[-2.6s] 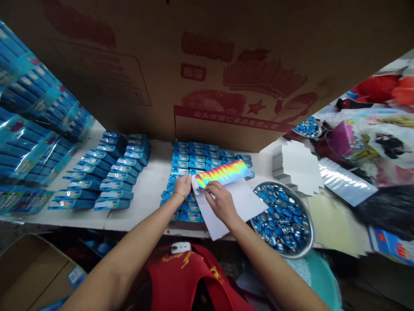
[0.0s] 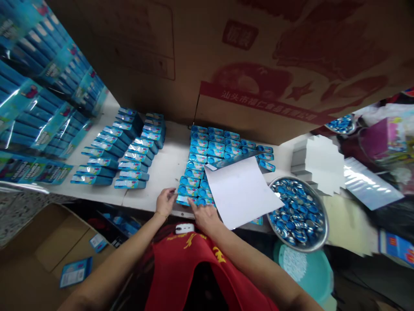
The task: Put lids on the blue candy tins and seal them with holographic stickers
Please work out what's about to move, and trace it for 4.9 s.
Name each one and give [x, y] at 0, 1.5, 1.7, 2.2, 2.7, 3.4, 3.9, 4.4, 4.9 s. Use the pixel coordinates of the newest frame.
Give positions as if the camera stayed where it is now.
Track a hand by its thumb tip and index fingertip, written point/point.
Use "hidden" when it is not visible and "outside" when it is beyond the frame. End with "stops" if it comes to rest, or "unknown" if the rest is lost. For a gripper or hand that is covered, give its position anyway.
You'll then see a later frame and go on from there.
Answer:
holographic sticker sheet with white backing: [241, 188] [251, 189] [251, 190] [249, 190] [249, 190] [249, 190] [249, 194] [254, 190] [255, 196]
holographic sticker strip: hidden hidden [224, 172] [205, 183] [181, 191] [183, 191] [185, 190] stops
left hand: [176, 194]/[174, 189] [213, 173]/[213, 169] [213, 173]/[213, 168] [194, 182]/[194, 177] [174, 186]/[174, 183] [177, 188]/[176, 184] [216, 166]/[213, 160] [220, 180]/[220, 171] [222, 178]/[222, 172]
right hand: [199, 212]/[191, 201] [220, 173]/[214, 168] [228, 175]/[225, 176] [216, 184]/[214, 187] [191, 191]/[190, 193] [194, 197]/[190, 189] [234, 164]/[232, 155] [227, 175]/[222, 168] [228, 176]/[223, 170]

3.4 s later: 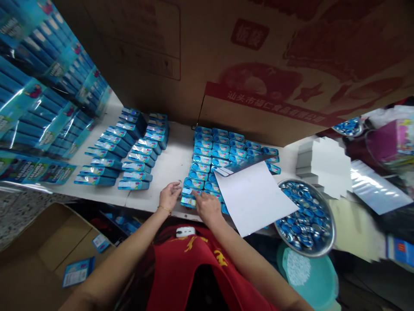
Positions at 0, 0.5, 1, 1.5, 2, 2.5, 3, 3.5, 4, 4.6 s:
holographic sticker sheet with white backing: [254, 194] [255, 196] [259, 192] [260, 198] [259, 200] [259, 200] [259, 200] [258, 199] [259, 203] [260, 203]
holographic sticker strip: hidden hidden hidden hidden [239, 182] [190, 186] [190, 182] stops
left hand: [181, 189]/[180, 184] [221, 167]/[218, 160] [225, 181]/[224, 172] [226, 179]/[226, 173] [222, 170]/[224, 167] [185, 183]/[182, 176] [184, 180]/[182, 174] [207, 168]/[209, 164] [233, 181]/[232, 171] [235, 174]/[232, 168]
right hand: [198, 198]/[194, 190] [240, 166]/[238, 156] [232, 176]/[226, 169] [233, 177]/[227, 171] [254, 183]/[251, 186] [199, 184]/[198, 187] [198, 184]/[197, 181] [238, 169]/[232, 161] [237, 175]/[232, 168] [263, 174]/[259, 175]

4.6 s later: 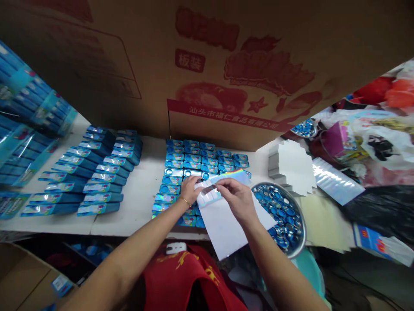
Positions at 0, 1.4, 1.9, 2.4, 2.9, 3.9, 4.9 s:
holographic sticker sheet with white backing: [232, 212] [224, 210] [225, 210] [234, 211] [230, 216] [227, 213] [234, 222]
holographic sticker strip: [208, 188] [164, 188] [167, 187] stops
holographic sticker strip: hidden hidden hidden hidden [220, 195] [165, 180] [174, 177]
left hand: [204, 186]/[202, 180] [157, 190]/[162, 187] [176, 186]/[180, 179] [206, 188]/[208, 185] [205, 184]/[207, 179] [161, 178]/[159, 173] [207, 195]/[204, 180]
right hand: [219, 186]/[216, 187] [170, 199]/[166, 189] [218, 185]/[216, 180] [218, 185]/[213, 177] [225, 194]/[222, 195] [173, 179]/[173, 181] [222, 194]/[222, 181]

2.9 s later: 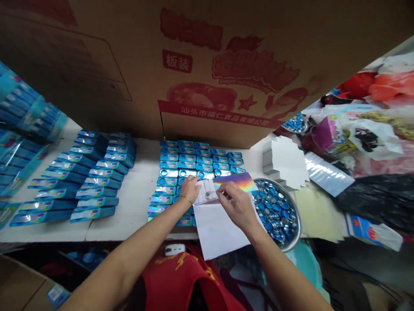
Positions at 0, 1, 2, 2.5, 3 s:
holographic sticker sheet with white backing: [225, 213] [221, 211] [229, 219] [233, 220] [234, 221]
holographic sticker strip: [213, 193] [159, 182] [168, 178] stops
left hand: [200, 184]/[201, 179] [155, 180]/[154, 175] [202, 194]/[199, 180] [202, 196]/[201, 188] [202, 196]/[202, 188]
right hand: [218, 192]/[215, 193] [168, 180]/[167, 182] [216, 192]/[216, 180] [221, 188]/[216, 185] [220, 190]/[216, 186]

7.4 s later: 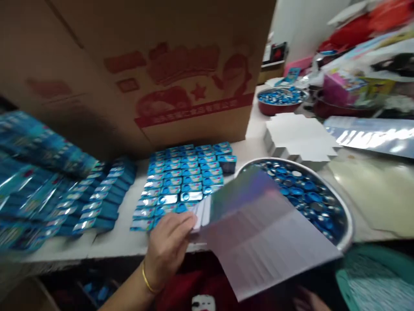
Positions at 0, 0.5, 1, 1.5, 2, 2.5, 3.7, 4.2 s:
holographic sticker sheet with white backing: [259, 229] outside outside outside outside [165, 298] stops
row of blue candy tins: [148, 203] [148, 203] [148, 203] [148, 203] [148, 203] [151, 212] [151, 208] [146, 213]
left hand: [187, 231]/[199, 220] outside outside outside outside [148, 212]/[148, 198] [153, 201]/[156, 191] [148, 202]/[152, 192]

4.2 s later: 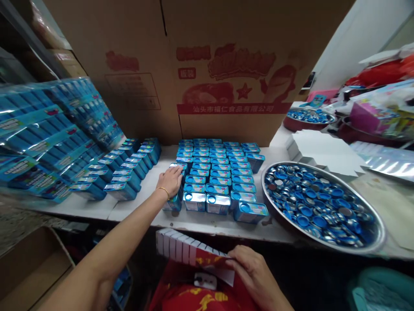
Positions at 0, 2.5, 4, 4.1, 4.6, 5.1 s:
holographic sticker sheet with white backing: [196, 254] [189, 253] [183, 256] [183, 257] [185, 253] [177, 246]
row of blue candy tins: [173, 187] [141, 183] stops
small bunch of blue candy tins: [184, 162] [172, 164] [164, 161] stops
left hand: [181, 175]/[183, 168] [174, 165]/[182, 162] [163, 164]/[169, 155] [166, 163]/[171, 156] [183, 223]/[181, 229] [184, 213]/[181, 220]
right hand: [230, 259]/[228, 266] [222, 258]/[223, 268] [217, 262]/[217, 273] [219, 261]/[218, 271] [207, 225]/[201, 217] [189, 224]/[185, 222]

